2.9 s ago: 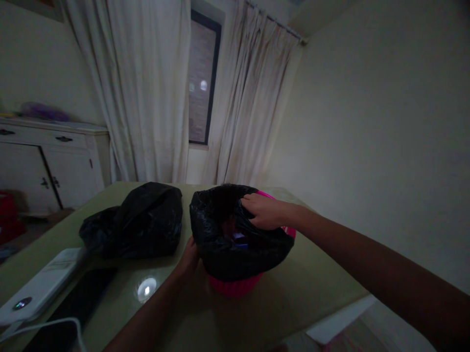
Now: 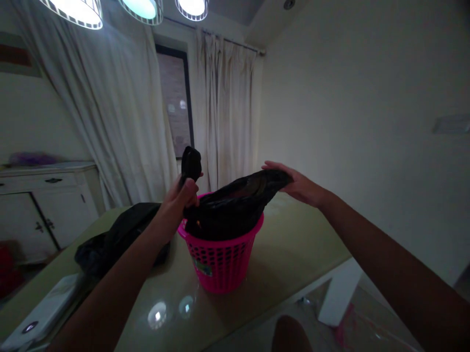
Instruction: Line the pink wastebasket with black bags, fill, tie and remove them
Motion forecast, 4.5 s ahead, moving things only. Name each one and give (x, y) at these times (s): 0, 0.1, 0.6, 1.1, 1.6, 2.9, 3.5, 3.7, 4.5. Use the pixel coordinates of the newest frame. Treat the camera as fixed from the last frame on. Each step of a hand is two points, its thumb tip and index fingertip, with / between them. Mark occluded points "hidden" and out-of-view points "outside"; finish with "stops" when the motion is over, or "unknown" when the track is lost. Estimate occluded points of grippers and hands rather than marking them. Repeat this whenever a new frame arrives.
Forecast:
black trash bag with rubbish inside: (228, 207) (226, 207) (217, 216) (219, 215) (210, 215) (211, 216) (212, 218) (210, 217) (211, 231)
left hand: (192, 176)/(202, 176) (170, 166)/(200, 177) (223, 190)/(221, 192) (208, 194)/(215, 189) (207, 185)/(203, 186) (207, 190)/(205, 192) (212, 194)/(210, 198) (205, 190)/(207, 196) (192, 220)/(199, 215)
right hand: (275, 192)/(265, 167) (269, 206)/(257, 185) (199, 210)/(202, 207) unknown

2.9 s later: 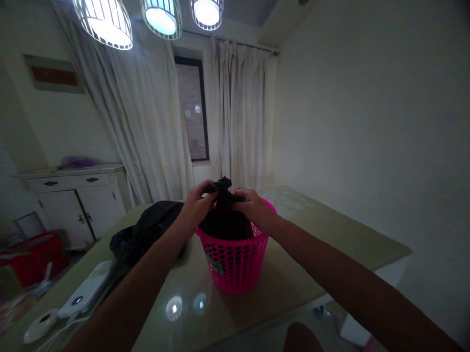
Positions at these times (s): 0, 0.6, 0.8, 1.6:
black trash bag with rubbish inside: (225, 215) (226, 216) (225, 216) (226, 229)
left hand: (222, 190)/(220, 191) (226, 194)/(224, 198) (220, 190)/(221, 196) (209, 217)/(214, 213)
right hand: (225, 207)/(223, 202) (232, 192)/(228, 198) (236, 195)/(232, 198) (218, 230)/(222, 219)

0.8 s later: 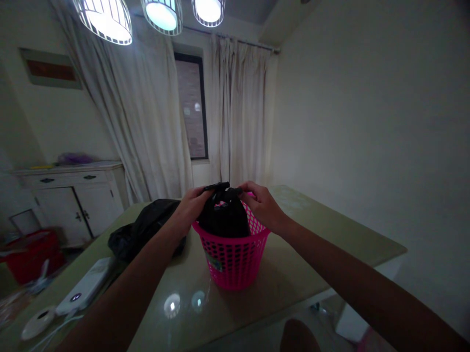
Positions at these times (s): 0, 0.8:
black trash bag with rubbish inside: (225, 214) (225, 227)
left hand: (220, 188)/(221, 194) (209, 215)/(214, 211)
right hand: (236, 193)/(232, 196) (217, 228)/(221, 217)

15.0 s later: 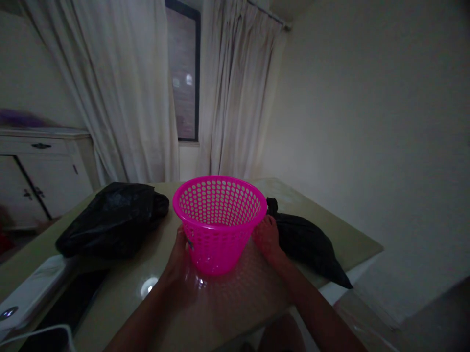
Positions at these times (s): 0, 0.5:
black trash bag with rubbish inside: (307, 244) (332, 168)
right hand: (254, 228)/(252, 222) (367, 147)/(379, 135)

